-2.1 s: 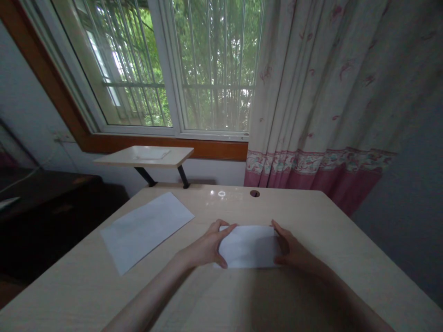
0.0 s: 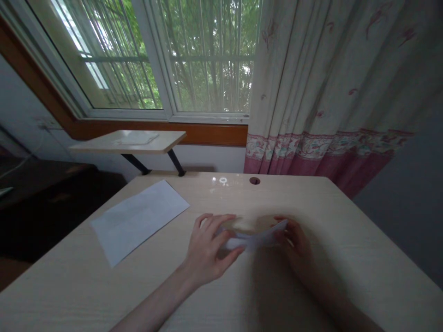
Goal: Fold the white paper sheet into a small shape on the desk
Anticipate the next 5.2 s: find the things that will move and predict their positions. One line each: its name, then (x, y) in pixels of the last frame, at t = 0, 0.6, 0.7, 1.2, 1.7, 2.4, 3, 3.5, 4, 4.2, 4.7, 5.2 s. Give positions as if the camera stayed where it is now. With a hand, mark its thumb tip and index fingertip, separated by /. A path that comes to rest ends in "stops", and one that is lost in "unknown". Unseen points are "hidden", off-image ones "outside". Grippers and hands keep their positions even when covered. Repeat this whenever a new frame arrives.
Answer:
folded white paper sheet: (256, 240) (260, 233) (261, 233) (259, 234) (260, 234) (245, 234) (248, 230) (250, 229) (247, 228) (247, 229) (247, 226) (249, 223)
left hand: (241, 246)/(236, 238) (251, 245)/(248, 227) (251, 242)/(249, 228) (251, 257)/(246, 236) (243, 256)/(246, 239) (203, 244)/(218, 244) (221, 233)/(226, 239) (229, 234)/(234, 215) (230, 238)/(210, 196) (230, 238)/(212, 197) (231, 231)/(217, 206) (235, 239)/(222, 211)
right hand: (278, 231)/(277, 222) (279, 232)/(278, 222) (280, 233)/(279, 223) (279, 232)/(276, 224) (276, 233)/(274, 225) (273, 234)/(274, 227) (276, 236)/(273, 227) (276, 236)/(272, 226) (274, 238)/(271, 223) (271, 244)/(271, 215) (272, 244)/(278, 210) (273, 236)/(272, 224)

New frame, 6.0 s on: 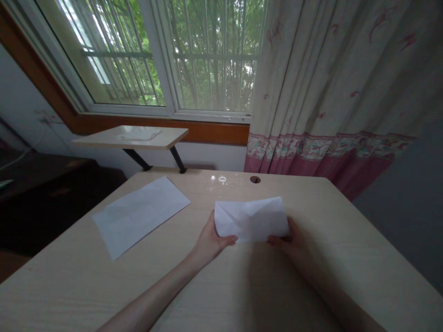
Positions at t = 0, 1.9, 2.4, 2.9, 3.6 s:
folded white paper sheet: (251, 220) (252, 222) (254, 228) (254, 231) (253, 239)
left hand: (238, 237)/(226, 210) (242, 231)/(238, 220) (244, 235)/(242, 226) (248, 248)/(233, 217) (245, 242)/(238, 223)
right hand: (269, 236)/(274, 220) (261, 233)/(262, 230) unknown

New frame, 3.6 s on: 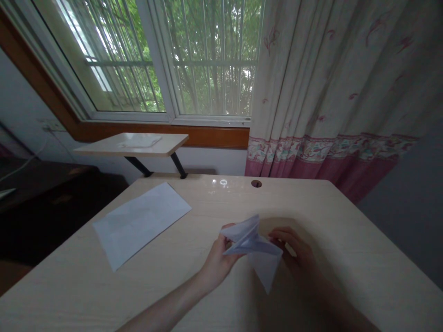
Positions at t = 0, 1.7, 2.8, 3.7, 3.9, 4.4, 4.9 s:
folded white paper sheet: (256, 247) (256, 247) (252, 231) (253, 254) (248, 251) (249, 246) (253, 258)
left hand: (248, 250)/(240, 230) (242, 240)/(240, 231) unknown

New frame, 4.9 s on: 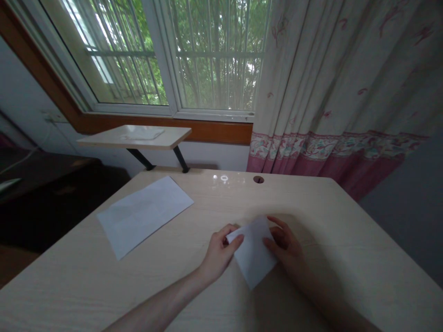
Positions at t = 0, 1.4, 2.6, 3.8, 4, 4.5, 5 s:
folded white paper sheet: (254, 251) (267, 270) (253, 261) stops
left hand: (245, 236)/(240, 242) (254, 274)/(264, 269) (243, 274)/(253, 241) (244, 267)/(252, 246) (245, 266)/(248, 247) (242, 251)/(248, 247) (244, 252)/(246, 238)
right hand: (266, 237)/(268, 219) (268, 236)/(263, 233) (265, 261)/(254, 245) (267, 276)/(254, 247) (266, 266)/(254, 248) (270, 258)/(254, 248) (269, 247)/(259, 242)

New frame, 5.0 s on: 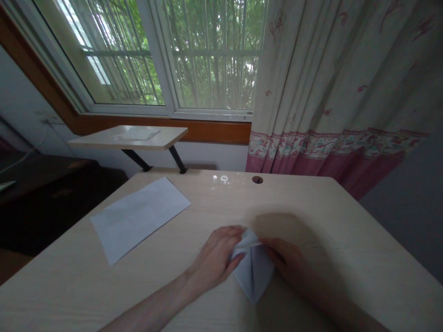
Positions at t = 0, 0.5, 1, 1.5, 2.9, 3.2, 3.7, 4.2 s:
folded white paper sheet: (252, 264) (255, 261) (256, 248) (258, 246) (259, 251) (260, 253) stops
left hand: (241, 256)/(244, 241) (253, 292)/(255, 281) (256, 282)/(257, 261) (253, 274)/(255, 264) (246, 265)/(252, 261) (244, 267)/(257, 262) (246, 275)/(257, 271) (242, 267)/(254, 260)
right hand: (268, 250)/(258, 245) (268, 246)/(260, 242) (273, 247)/(271, 224) (276, 254)/(262, 244) (277, 251)/(276, 245) (273, 247)/(280, 224) (268, 245)/(260, 237) (270, 236)/(265, 232)

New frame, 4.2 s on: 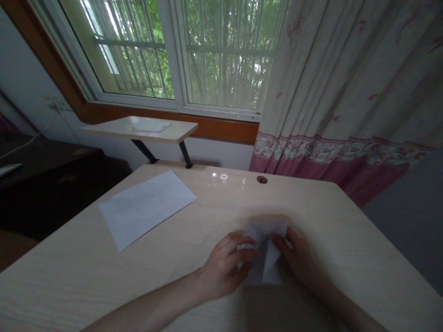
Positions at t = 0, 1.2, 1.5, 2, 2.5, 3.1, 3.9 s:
folded white paper sheet: (265, 251) (251, 270) (253, 267) (252, 269) (250, 269) (251, 273) (252, 281)
left hand: (248, 260)/(260, 255) (239, 228)/(243, 240) (238, 223)/(243, 240) (244, 232)/(248, 244) (240, 234)/(248, 245) (242, 235)/(247, 249) (255, 245)/(240, 262)
right hand: (274, 234)/(269, 229) (269, 248)/(255, 242) (269, 247)/(255, 238) (268, 242)/(257, 227) (266, 247)/(252, 243) (265, 245)/(252, 233) (265, 247)/(259, 231)

